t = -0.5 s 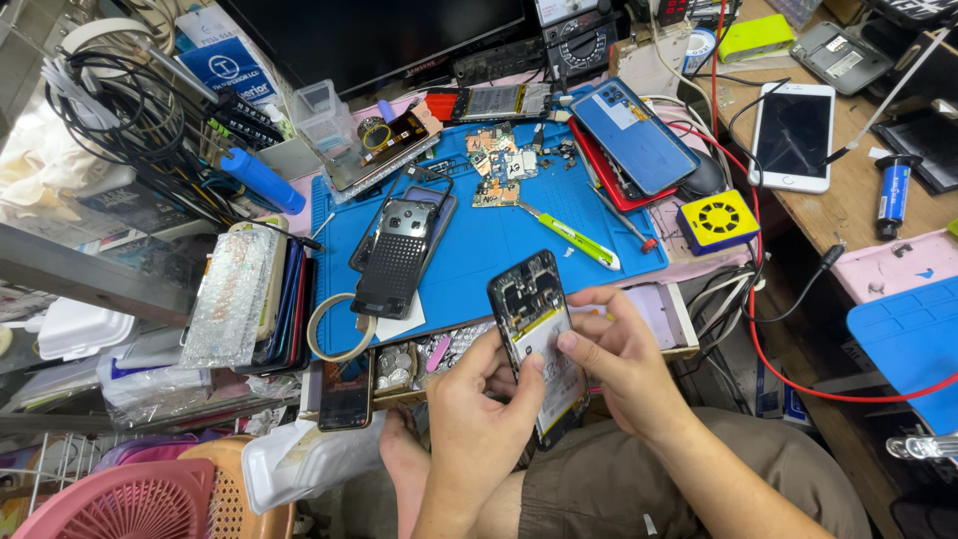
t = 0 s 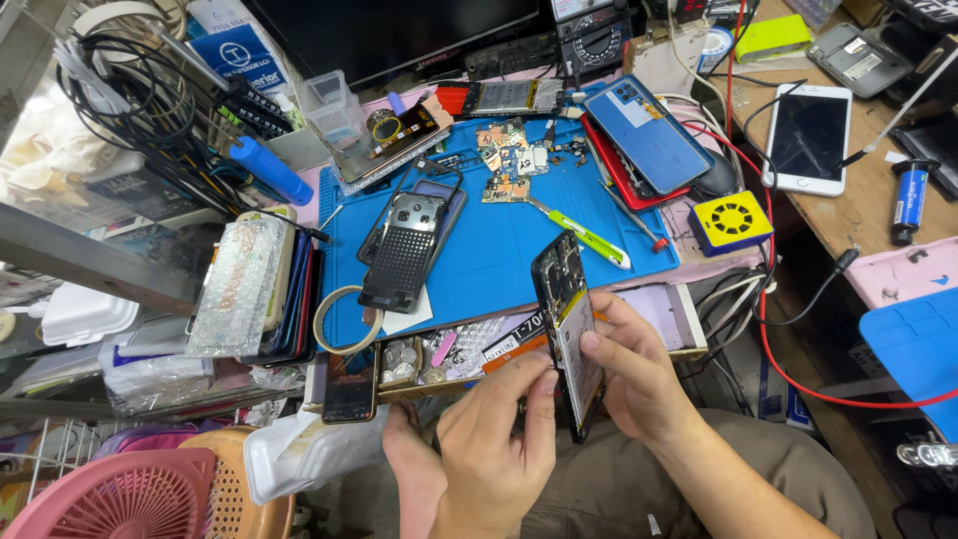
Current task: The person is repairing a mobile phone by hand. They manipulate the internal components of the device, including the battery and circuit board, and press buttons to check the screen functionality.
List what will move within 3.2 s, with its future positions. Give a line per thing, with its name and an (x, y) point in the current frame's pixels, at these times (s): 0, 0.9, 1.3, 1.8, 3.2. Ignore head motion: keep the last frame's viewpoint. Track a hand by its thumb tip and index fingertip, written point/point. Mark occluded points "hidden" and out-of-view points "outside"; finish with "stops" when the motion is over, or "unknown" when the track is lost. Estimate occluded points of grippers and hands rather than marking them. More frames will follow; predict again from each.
black smartphone with exposed battery and circuit board: (569, 332) (573, 345) (576, 351) (599, 369) (593, 367)
left hand: (550, 375)/(537, 358) (563, 390)/(559, 389) (576, 396)/(566, 393) (606, 421)/(587, 412) (596, 426)/(584, 417)
right hand: (589, 340)/(573, 305) (592, 349)/(573, 315) (597, 354)/(569, 320) (613, 368)/(558, 338) (610, 370)/(571, 333)

